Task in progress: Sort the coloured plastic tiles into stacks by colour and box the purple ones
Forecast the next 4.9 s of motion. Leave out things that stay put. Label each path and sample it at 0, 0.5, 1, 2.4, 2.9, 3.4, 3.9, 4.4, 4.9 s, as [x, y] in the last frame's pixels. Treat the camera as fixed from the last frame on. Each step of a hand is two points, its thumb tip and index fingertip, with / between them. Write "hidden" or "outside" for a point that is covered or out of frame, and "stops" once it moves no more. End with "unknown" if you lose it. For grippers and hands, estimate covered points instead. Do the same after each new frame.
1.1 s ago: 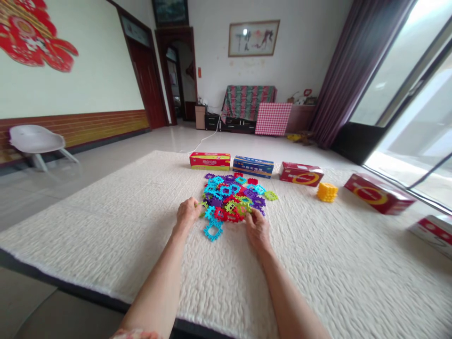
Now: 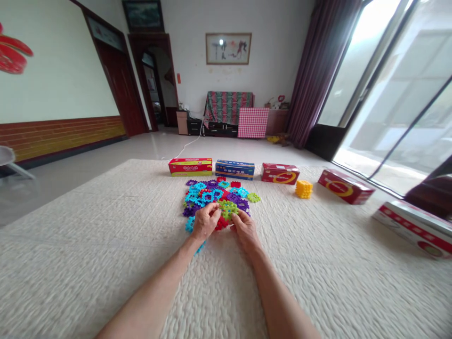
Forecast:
red square frame tile: hidden hidden [216, 228] [214, 243] stops
green plastic tile: [229, 209] [266, 206] stops
green lattice tile: [226, 207] [258, 189] stops
green lattice tile: [213, 213] [213, 213] [213, 211] [220, 221] [221, 219] stops
solid red tile: hidden [223, 218] hidden [229, 225] [231, 223] stops
left hand: [220, 210]/[221, 207] [205, 206]/[208, 204] [213, 214]/[212, 209] [216, 215]/[219, 215] [214, 221]/[210, 214] [197, 220]/[203, 217] [198, 217]/[203, 209] [197, 217]/[201, 210] [201, 216]/[204, 208]
right hand: [232, 214]/[229, 212] [256, 207]/[260, 207] [226, 229]/[216, 217] [224, 224]/[222, 215] [226, 221]/[226, 215] stops

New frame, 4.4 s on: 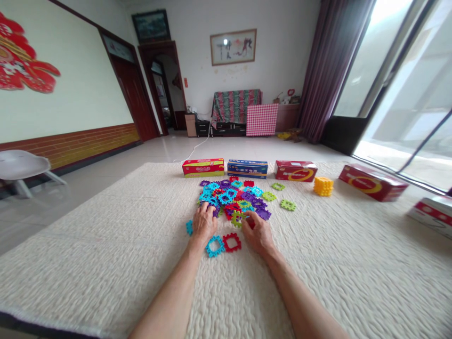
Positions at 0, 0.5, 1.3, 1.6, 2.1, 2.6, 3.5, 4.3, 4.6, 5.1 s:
green lattice tile: [238, 218] [239, 217] [239, 218] [239, 218] [241, 214] [243, 214] [278, 202] [280, 208] stops
green plastic tile: hidden [201, 203] [200, 203] [204, 202] [220, 197] [244, 206] [275, 201] hidden hidden hidden
solid red tile: [251, 223] [252, 222] hidden hidden [242, 225] stops
left hand: [213, 217]/[216, 210] [217, 216]/[220, 208] [200, 202]/[198, 199] [202, 207]/[203, 197] [219, 202]/[222, 195] [237, 211]/[240, 204] [220, 202]/[224, 199] [207, 214]/[216, 202] [216, 214]/[224, 205] [208, 213]/[213, 209]
right hand: [244, 221]/[243, 216] [246, 220]/[245, 216] [245, 219]/[245, 215] [244, 219]/[245, 215] [246, 217]/[247, 213] [250, 214]/[250, 209] [269, 210]/[266, 202] [241, 226]/[237, 222] [238, 228]/[231, 220] [238, 229]/[233, 224]

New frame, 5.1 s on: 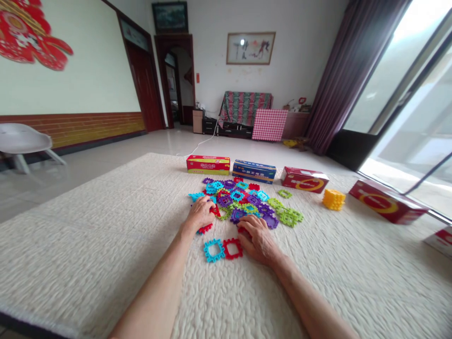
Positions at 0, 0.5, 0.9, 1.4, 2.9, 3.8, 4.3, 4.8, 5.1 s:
green plastic tile: [225, 214] [225, 214] [230, 208] [240, 217] [290, 217] hidden hidden hidden hidden
green plastic tile: hidden hidden hidden hidden [234, 205] [235, 204] [245, 214] [283, 212] [291, 217]
left hand: [209, 213]/[215, 209] [218, 219]/[223, 219] [221, 204]/[227, 206] [237, 210]/[239, 214] [228, 213]/[232, 215] [229, 207]/[235, 199] [239, 218]/[252, 205] [253, 232]/[257, 216] [250, 232]/[252, 225]
right hand: [242, 234]/[236, 227] [245, 233]/[240, 230] [246, 232]/[241, 231] [246, 228]/[247, 211] [246, 229]/[244, 218] [248, 226]/[248, 213] [250, 222]/[246, 214] [278, 210]/[279, 205] [256, 221]/[250, 216]

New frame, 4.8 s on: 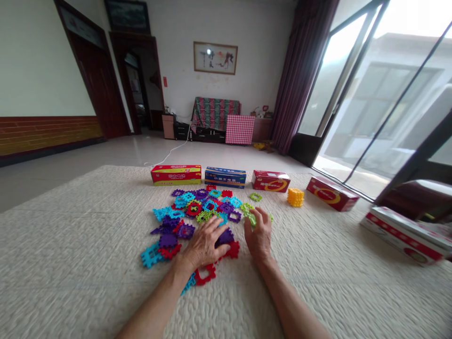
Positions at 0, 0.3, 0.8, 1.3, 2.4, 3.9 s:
green plastic tile: [205, 217] [205, 217] [202, 212] [202, 212] [216, 220] [257, 222]
left hand: [226, 245]/[229, 226] [223, 246]/[224, 237] [200, 221]/[201, 223] [203, 228]/[204, 217] [208, 223]/[211, 211] [195, 206]/[194, 196]
right hand: [248, 217]/[248, 211] [227, 232]/[221, 228] [227, 226]/[221, 219] [220, 228]/[215, 229] [221, 225]/[221, 223] [214, 227]/[212, 222]

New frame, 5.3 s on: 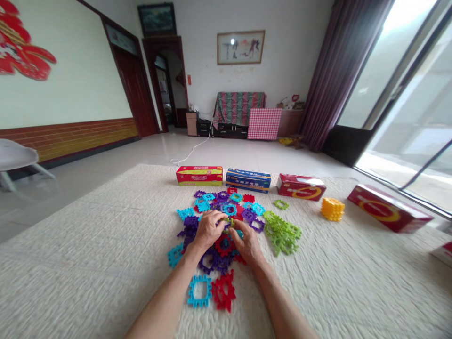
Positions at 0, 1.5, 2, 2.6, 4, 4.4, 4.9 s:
green plastic tile: [230, 222] [278, 230] hidden hidden hidden hidden hidden
green plastic tile: hidden [218, 222] [229, 216] [237, 220] [276, 226] hidden hidden
left hand: [223, 221]/[228, 219] [215, 226]/[219, 224] [222, 220]/[225, 219] [230, 225]/[234, 224] [217, 218]/[224, 212] stops
right hand: [231, 230]/[230, 224] [236, 226]/[234, 223] [235, 224]/[236, 216] [239, 220]/[242, 214] [229, 208]/[230, 203] [240, 202]/[236, 198] [237, 202]/[237, 199]

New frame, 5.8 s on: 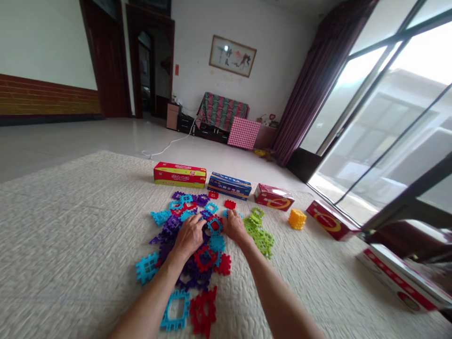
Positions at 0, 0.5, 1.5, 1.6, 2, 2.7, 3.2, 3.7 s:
left hand: [199, 227]/[207, 222] [199, 227]/[206, 222] [227, 226]/[234, 226] [235, 226]/[241, 225] [245, 244]/[246, 236] [241, 267]/[239, 263] [242, 220]/[247, 216] [243, 213]/[249, 211]
right hand: [224, 217]/[224, 214] [222, 220]/[222, 215] [272, 232]/[267, 226] [275, 233]/[269, 228] [273, 232]/[267, 228] [270, 235]/[264, 231] stops

